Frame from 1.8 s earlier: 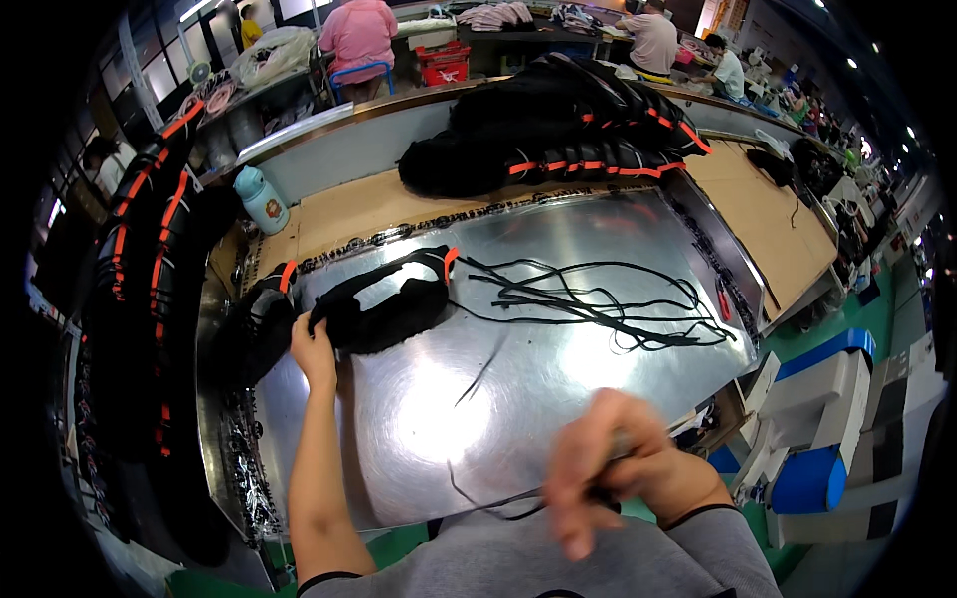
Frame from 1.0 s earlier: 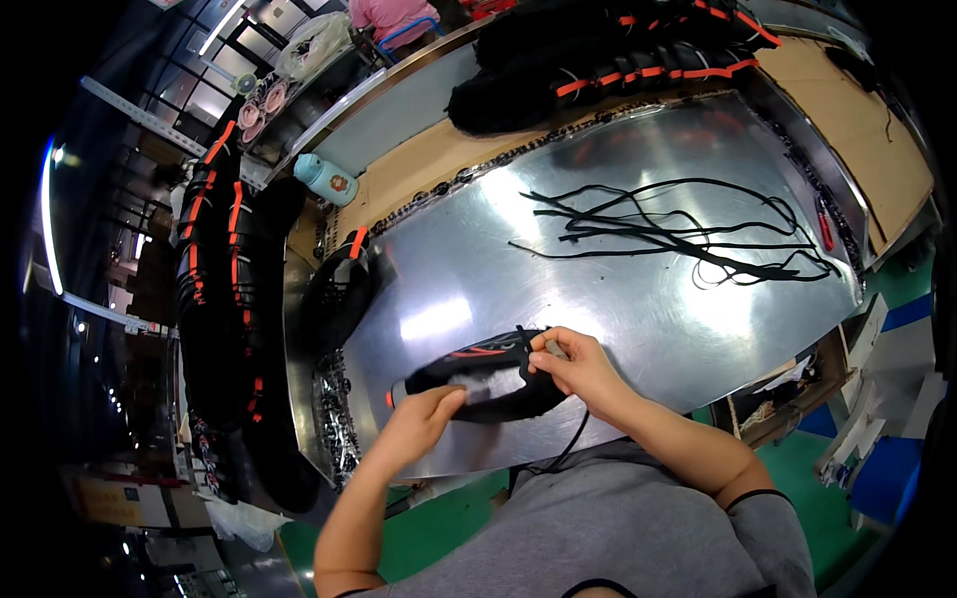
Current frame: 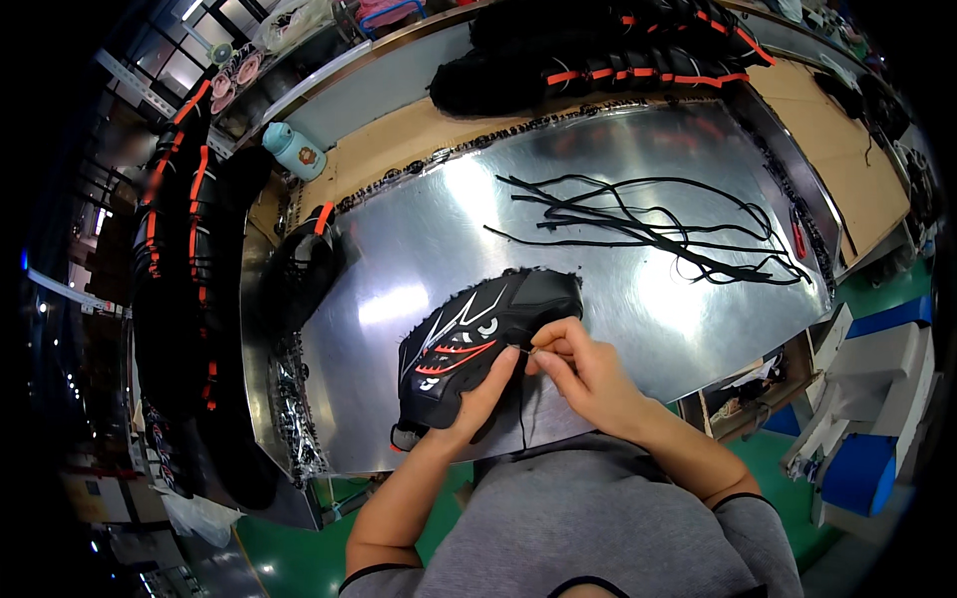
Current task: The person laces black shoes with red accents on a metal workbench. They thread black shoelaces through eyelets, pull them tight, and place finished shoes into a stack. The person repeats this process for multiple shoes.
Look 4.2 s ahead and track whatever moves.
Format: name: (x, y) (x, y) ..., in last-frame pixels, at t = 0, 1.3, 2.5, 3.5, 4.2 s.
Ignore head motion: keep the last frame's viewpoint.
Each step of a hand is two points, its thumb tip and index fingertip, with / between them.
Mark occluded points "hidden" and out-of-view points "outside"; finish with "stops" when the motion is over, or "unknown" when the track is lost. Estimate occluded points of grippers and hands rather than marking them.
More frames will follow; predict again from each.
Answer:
black shoe upper with red accents: (481, 344) (514, 306) (539, 332) (547, 320) (528, 336)
black shoelace: (522, 411) (536, 395) (570, 294) (620, 312) (577, 340)
small lacing awl: (544, 354) (610, 261) (588, 294) (572, 338) (651, 288)
left hand: (511, 350)/(505, 338) (513, 376)/(511, 335) (526, 344)/(521, 322) (549, 320)/(524, 325) (525, 392)/(543, 369)
right hand: (537, 359)/(539, 336) (577, 270)/(587, 256) (571, 305)/(572, 287) (579, 339)/(583, 335) (619, 299)/(620, 284)

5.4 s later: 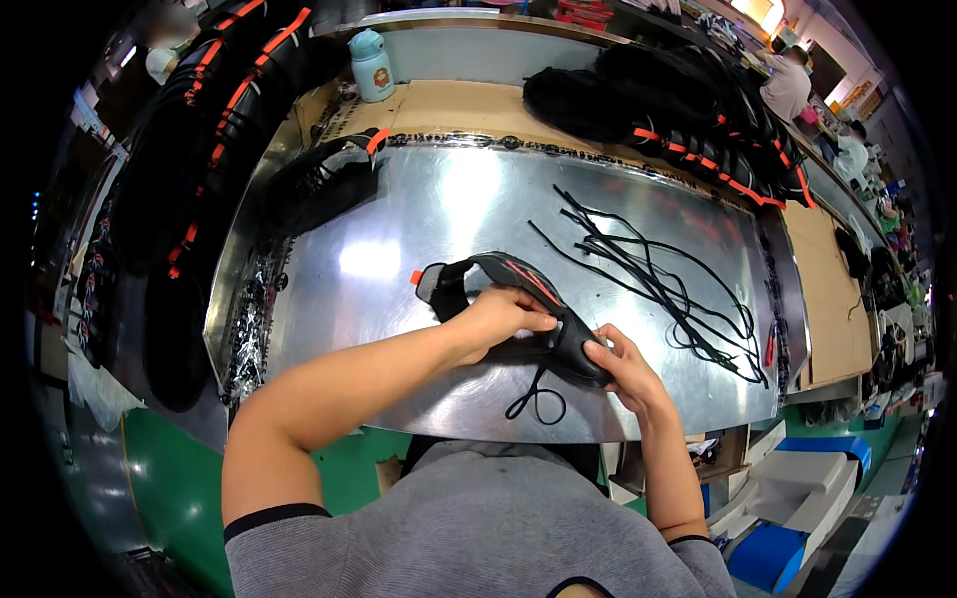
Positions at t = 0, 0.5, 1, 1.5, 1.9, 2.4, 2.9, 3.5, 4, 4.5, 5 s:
black shoe upper with red accents: (523, 311) (544, 317) (563, 331) (608, 335) (559, 351) (564, 334) (560, 338) (557, 372) (550, 368) (546, 355) (569, 350)
black shoelace: (535, 396) (528, 345) (592, 329) (616, 396) (579, 407) (587, 405) (597, 408) (578, 401) (571, 401) (620, 390) (583, 404)
small lacing awl: (604, 341) (614, 346) (645, 353) (634, 358) (600, 346) (597, 364) (604, 364) (615, 318) (611, 359) (605, 402) (598, 446)
left hand: (551, 323)/(553, 317) (469, 270)/(478, 264) (496, 293)/(501, 291) (610, 335)/(614, 331) (561, 296)/(549, 343) (574, 349)/(559, 362) (573, 364)/(560, 368) (568, 359)/(556, 390) (568, 366)/(559, 366) (539, 383)/(537, 381) (541, 378)/(549, 374)
right hand: (584, 340)/(588, 342) (592, 350)/(596, 348) (624, 358)/(628, 344) (611, 354)/(612, 339) (585, 339)/(592, 324) (585, 360)/(605, 338) (606, 368)/(615, 358) (621, 335)/(619, 331) (587, 338)/(594, 330) (594, 326)/(599, 324) (579, 460)/(589, 425)

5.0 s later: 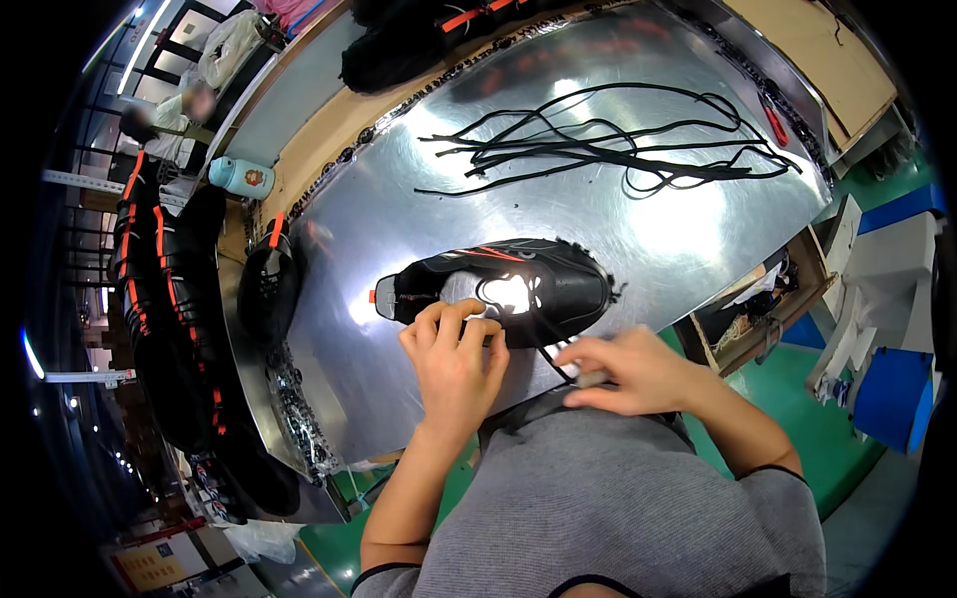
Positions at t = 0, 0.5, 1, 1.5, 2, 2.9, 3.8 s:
black shoe upper with red accents: (501, 292) (495, 289) (491, 284) (488, 285) (486, 284) (477, 305) (479, 325)
black shoelace: (544, 341) (550, 312) (610, 328) (610, 326) (600, 331) (580, 308) (495, 338)
small lacing awl: (589, 377) (575, 326) (536, 333) (534, 331) hidden hidden hidden
left hand: (493, 336)/(490, 331) (489, 325)/(477, 313) (491, 325)/(483, 312) (492, 328)/(483, 312) (490, 328)/(493, 319) (489, 353)/(493, 348) (486, 377)/(491, 375)
right hand: (573, 402)/(565, 359) (573, 329)/(574, 315) (533, 338)/(541, 322) (531, 338)/(543, 324) (510, 324)/(521, 317) (523, 345)/(521, 320) (509, 333)/(505, 325)

